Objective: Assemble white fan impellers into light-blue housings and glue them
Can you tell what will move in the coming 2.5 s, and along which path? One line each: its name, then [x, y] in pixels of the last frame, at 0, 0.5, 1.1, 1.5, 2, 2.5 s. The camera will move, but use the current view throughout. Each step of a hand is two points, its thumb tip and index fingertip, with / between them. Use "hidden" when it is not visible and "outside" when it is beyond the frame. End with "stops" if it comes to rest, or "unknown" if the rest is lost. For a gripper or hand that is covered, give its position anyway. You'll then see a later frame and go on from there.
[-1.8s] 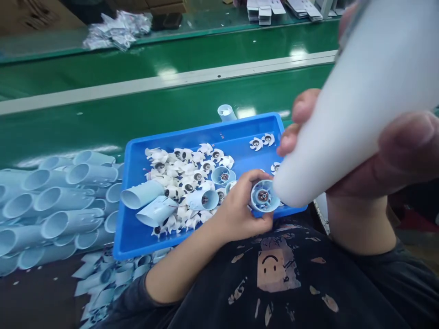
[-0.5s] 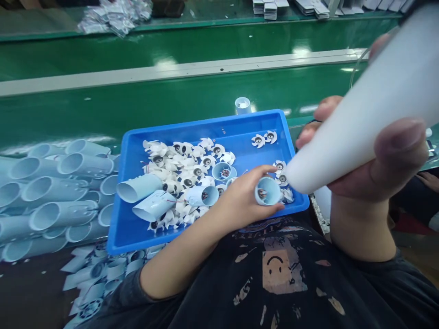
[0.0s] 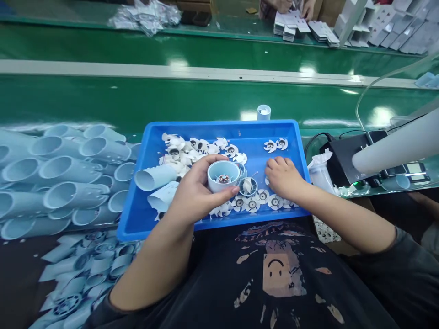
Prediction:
light-blue housing: [224, 176] [210, 178] [215, 174] [231, 186] [242, 194] [246, 199]
white fan impeller: [270, 145] [270, 145] [260, 148] [253, 151] [263, 186] [246, 199]
left hand: [241, 186]/[226, 162] [233, 188]/[219, 161] [235, 184]/[223, 152] [247, 198]/[238, 167] [255, 205]/[252, 176] [255, 200]/[254, 181]
right hand: [270, 175]/[266, 174] [275, 173]/[269, 168] [252, 149]/[253, 148] [251, 153]/[252, 149] [270, 187]/[261, 178] [247, 201]/[248, 198]

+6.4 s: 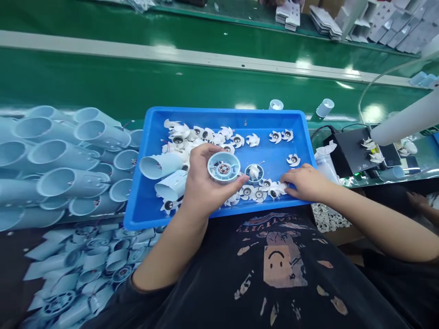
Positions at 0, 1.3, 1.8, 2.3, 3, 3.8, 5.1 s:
white glue dispenser with green cap: [408, 121] [408, 121] [408, 121] [419, 132] [412, 136] [424, 133] [402, 126]
light-blue housing: [224, 168] [262, 185] [240, 169] [229, 105] [268, 100] stops
light-blue housing: [254, 174] [254, 174] [254, 174] [254, 174] [271, 185] [299, 204] [217, 169]
white fan impeller: [283, 187] [265, 186] [231, 170] hidden hidden hidden hidden
left hand: [246, 177]/[222, 151] [266, 194]/[268, 170] [244, 182]/[237, 150] [243, 108]/[238, 94] [244, 159]/[252, 150] [315, 218]/[313, 188] [235, 184]/[224, 155]
right hand: [287, 189]/[283, 185] [263, 189]/[257, 183] [332, 195]/[320, 184] [398, 150]/[412, 123] [386, 152]/[435, 126] unknown

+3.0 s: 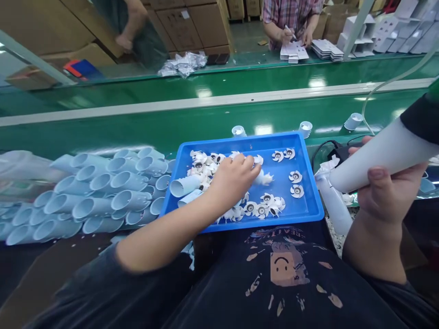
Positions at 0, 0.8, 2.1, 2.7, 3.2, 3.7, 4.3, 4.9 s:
white glue dispenser with green cap: [388, 151] [357, 157] [383, 140] [383, 140] [383, 140] [383, 140] [383, 140] hidden
light-blue housing: [265, 202] [284, 222] [213, 190] [228, 195] [254, 208] [248, 204] [224, 121] [242, 133]
white fan impeller: hidden hidden [270, 202] [273, 200] [247, 208] [242, 201] [223, 118] hidden
left hand: [246, 178]/[253, 170] [301, 237]/[297, 206] [227, 203]/[223, 177] [247, 204]/[230, 183] [267, 213]/[267, 194] [267, 206]/[258, 191] [230, 126]/[219, 107] [224, 209]/[234, 191]

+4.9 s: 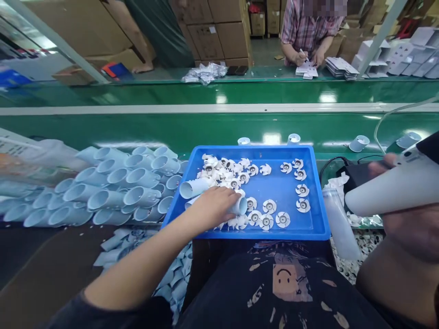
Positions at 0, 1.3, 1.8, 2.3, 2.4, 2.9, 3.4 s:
white glue dispenser with green cap: hidden [406, 185] [407, 203] [388, 176] stops
light-blue housing: [237, 206] [307, 249] [275, 229] [208, 195] [209, 196] [213, 195] [233, 217]
white fan impeller: hidden hidden hidden [282, 219] [282, 219] [281, 207] [274, 209]
left hand: [229, 216]/[240, 199] [316, 251]/[308, 231] [283, 247]/[289, 203] [237, 197]/[223, 179] [237, 198]/[223, 181] [241, 202]/[218, 180] [253, 234]/[246, 196]

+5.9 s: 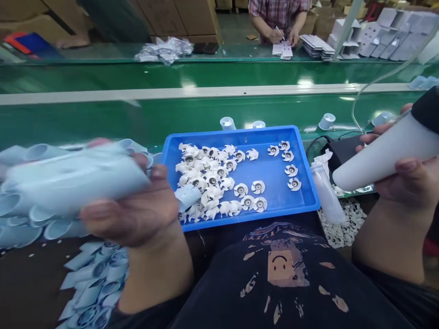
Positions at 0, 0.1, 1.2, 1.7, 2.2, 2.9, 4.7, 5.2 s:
white glue dispenser with green cap: [388, 149] [387, 150] [372, 138] [365, 140] [369, 136] stops
light-blue housing: hidden [169, 183] [292, 214] [287, 206] [159, 184] [141, 182] [189, 108] [217, 125]
white fan impeller: [258, 187] [258, 187] [258, 187] [258, 187] [258, 187] [251, 182] [189, 109] hidden
right hand: [391, 158]/[396, 113] [393, 156]/[395, 111] [362, 143]/[307, 123] unknown

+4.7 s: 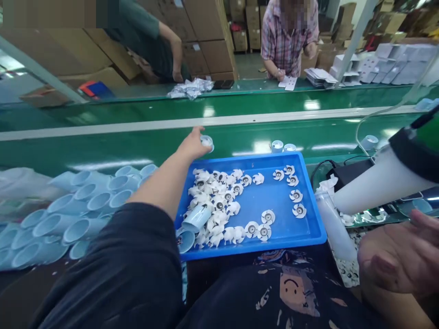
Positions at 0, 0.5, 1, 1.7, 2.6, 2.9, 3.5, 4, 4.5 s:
white glue dispenser with green cap: [381, 178] [381, 178] [370, 193] [359, 184] [365, 196] [373, 185] stops
light-blue housing: [206, 143] [227, 161] stops
light-blue housing: hidden hidden [210, 212] [292, 243] [267, 204] [216, 198] [211, 190] [244, 213] [258, 232]
white fan impeller: [268, 217] [268, 217] [268, 217] [268, 217] [268, 217] [268, 217] [273, 212] [272, 210] [260, 232]
left hand: [217, 151]/[208, 133] [190, 206]/[182, 197] [208, 230]/[206, 197] [308, 249]/[300, 235] [283, 214]/[273, 187] [246, 208]/[229, 179] [232, 196]/[211, 175] [253, 224]/[251, 197] [270, 236]/[269, 218]

